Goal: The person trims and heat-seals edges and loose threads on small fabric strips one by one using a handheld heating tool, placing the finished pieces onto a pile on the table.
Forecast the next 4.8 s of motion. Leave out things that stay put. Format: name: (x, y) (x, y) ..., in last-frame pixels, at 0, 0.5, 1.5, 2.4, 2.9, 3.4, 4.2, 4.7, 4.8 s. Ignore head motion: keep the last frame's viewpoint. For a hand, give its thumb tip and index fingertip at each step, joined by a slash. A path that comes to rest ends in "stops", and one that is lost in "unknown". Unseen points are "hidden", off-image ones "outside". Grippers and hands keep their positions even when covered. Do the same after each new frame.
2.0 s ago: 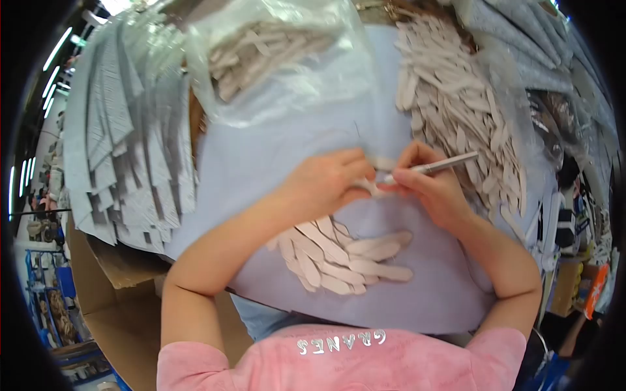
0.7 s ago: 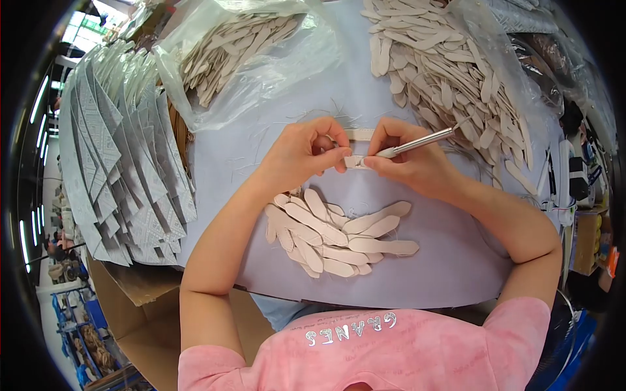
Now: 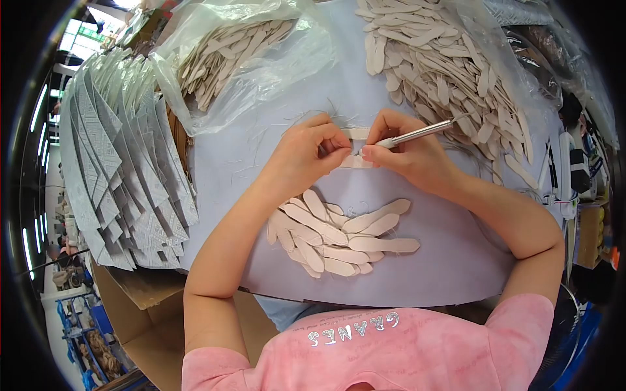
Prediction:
silver pen-shaped heating tool: (408, 137) (417, 127) (416, 135) (407, 143) (406, 151) (405, 144) (404, 147) stops
beige fabric strip: (357, 133) (358, 114) (360, 107) stops
beige fabric strip: (356, 161) (335, 123) (329, 120) stops
beige fabric strip: (377, 215) (377, 215) (368, 174) (360, 173) (354, 171) (354, 171) (351, 172) stops
left hand: (347, 152)/(344, 151) (344, 151)/(334, 145) (339, 176)/(340, 164) (346, 181)/(343, 173) (344, 177)/(338, 171) (343, 170)/(336, 163) (341, 167)/(335, 163) (334, 172)/(332, 167) (335, 172)/(332, 168)
right hand: (366, 154)/(376, 151) (373, 137)/(380, 136) (376, 145)/(387, 145) (367, 166)/(377, 162) (362, 174)/(369, 167) (363, 161)/(375, 157) (360, 165)/(371, 159) (363, 174)/(372, 167) (363, 174)/(372, 168)

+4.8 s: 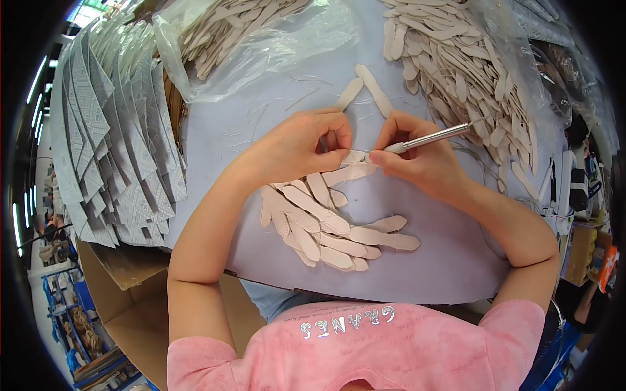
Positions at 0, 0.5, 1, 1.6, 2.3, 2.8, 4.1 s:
silver pen-shaped heating tool: (423, 141) (425, 135) (426, 124) (422, 128) (438, 107) (428, 118) (420, 143)
beige fabric strip: (357, 156) (359, 158) (375, 151) (361, 148) (383, 144) (370, 138) (363, 127)
beige fabric strip: (347, 173) (347, 173) (347, 173) (347, 173) (366, 163) (355, 159) (362, 160)
left hand: (342, 156)/(340, 150) (343, 158)/(345, 151) (353, 144)/(360, 139) (354, 137)/(353, 137) (360, 161)/(356, 150) (360, 141)/(356, 137) (344, 169)/(343, 159)
right hand: (373, 161)/(383, 155) (379, 146)/(388, 146) (388, 126)/(397, 128) (376, 136)/(387, 135) (403, 109)/(410, 116) (384, 129)/(395, 130) (372, 164)/(382, 156)

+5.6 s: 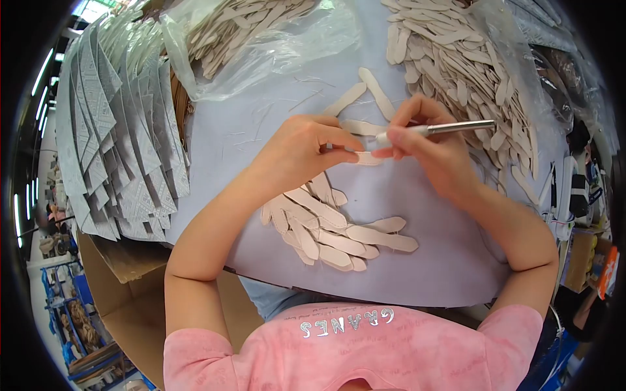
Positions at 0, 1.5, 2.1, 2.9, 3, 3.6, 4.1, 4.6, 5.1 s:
silver pen-shaped heating tool: (434, 130) (437, 125) (445, 128) (420, 147) (419, 148) (437, 129) (432, 131) (426, 138) (413, 153)
beige fabric strip: (364, 157) (350, 133) (366, 154) (365, 157) (365, 157) (374, 118) (372, 113) stops
left hand: (344, 158)/(350, 152) (344, 147)/(336, 140) (358, 163)/(351, 156) (350, 157)/(347, 153) (351, 157)/(346, 154) (321, 183)/(327, 171) (335, 155)/(331, 146) (344, 163)/(338, 161) (341, 167)/(340, 160)
right hand: (391, 131)/(399, 133) (394, 126)/(398, 124) (408, 125)/(409, 121) (373, 161)/(384, 155) (373, 161)/(384, 155) (398, 123)/(404, 125) (397, 131)/(402, 132) (384, 143)/(395, 143) (369, 168)/(381, 162)

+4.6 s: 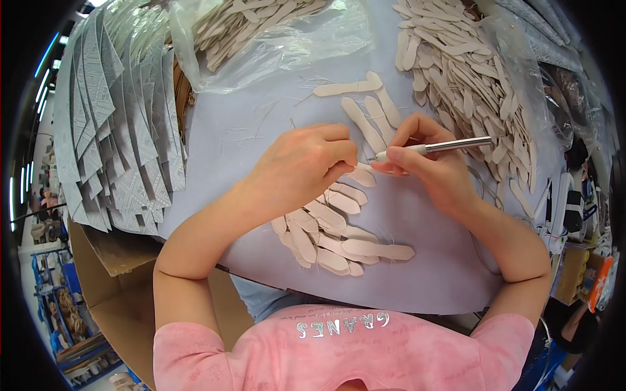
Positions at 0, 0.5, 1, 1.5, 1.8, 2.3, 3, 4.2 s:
silver pen-shaped heating tool: (433, 148) (418, 161) (422, 157) (434, 156) (421, 160) (416, 167) (419, 163) (416, 150)
beige fabric strip: (377, 167) (363, 171) (362, 173) (365, 180) (366, 185) (359, 184) (364, 185) (360, 164)
left hand: (348, 167)/(342, 165) (344, 170)/(344, 164) (349, 168)/(346, 160) (343, 174)/(353, 166) (345, 168)/(348, 166) (346, 168)/(345, 165) (346, 175)/(344, 167) (348, 150)/(349, 143)
right hand: (392, 150)/(401, 150) (373, 174)/(385, 169) (378, 165)/(389, 163) (389, 155)/(399, 156) (376, 168)/(386, 165) (369, 177)/(381, 172) (372, 171)/(383, 167) (370, 157)/(381, 153)

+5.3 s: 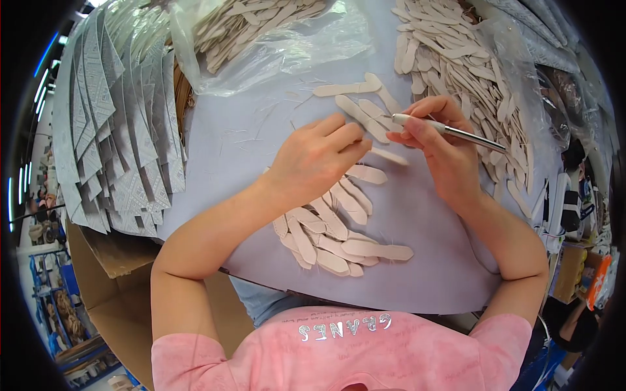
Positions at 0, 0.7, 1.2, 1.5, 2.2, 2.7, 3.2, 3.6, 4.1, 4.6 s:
silver pen-shaped heating tool: (447, 130) (420, 150) (415, 151) (418, 149) (438, 136) (420, 154) (422, 149) (420, 149) (429, 145) (424, 149)
beige fabric strip: (381, 153) (365, 160) (364, 161) (366, 160) (375, 121) stops
beige fabric strip: (360, 172) (360, 172) (360, 172) (360, 172) (357, 161) (364, 161) (363, 161) (361, 160) (355, 161) (366, 157)
left hand: (351, 156)/(361, 150) (349, 160)/(348, 155) (347, 159)/(346, 154) (345, 163)/(345, 156) (348, 171)/(346, 159) (343, 166)/(341, 158) (348, 156)/(344, 147) (355, 148)/(350, 143) (345, 153)/(339, 145) (354, 163)/(352, 150)
right hand: (414, 120)/(413, 117) (375, 159)/(384, 155) (372, 164)/(379, 155) (373, 162)/(380, 154) (394, 145)/(402, 145) (374, 165)/(385, 159) (377, 157)/(388, 155) (378, 154)/(388, 152) (386, 143)/(394, 143) (378, 159)/(390, 154)

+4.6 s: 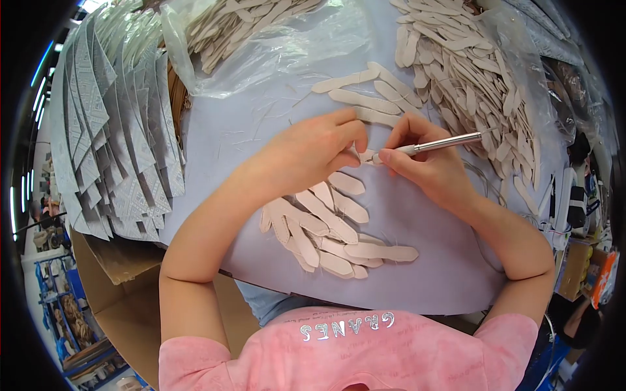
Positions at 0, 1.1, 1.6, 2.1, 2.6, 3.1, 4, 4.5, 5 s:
silver pen-shaped heating tool: (428, 147) (422, 145) (424, 145) (432, 145) (425, 150) (430, 148) (425, 152) (431, 145) (456, 123)
beige fabric strip: (378, 117) (378, 117) (378, 117) (378, 117) (378, 117) (378, 117) (378, 117) (378, 117) (376, 102)
beige fabric strip: (343, 182) (343, 182) (343, 182) (343, 182) (343, 182) (343, 182) (343, 182) (343, 182) (357, 182)
left hand: (355, 162)/(353, 149) (352, 150)/(347, 145) (354, 147)/(348, 145) (352, 165)/(352, 159) (354, 164)/(354, 159) (345, 156)/(345, 150) (342, 147)/(345, 139) (337, 153)/(341, 145) (347, 186)/(348, 178)
right hand: (381, 158)/(393, 152) (379, 151)/(390, 148) (379, 153)/(390, 150) (383, 160)/(398, 157) (378, 163)/(391, 159) (381, 160)/(393, 156) (375, 166)/(387, 159) (383, 158)/(394, 153) (424, 112)/(424, 112)

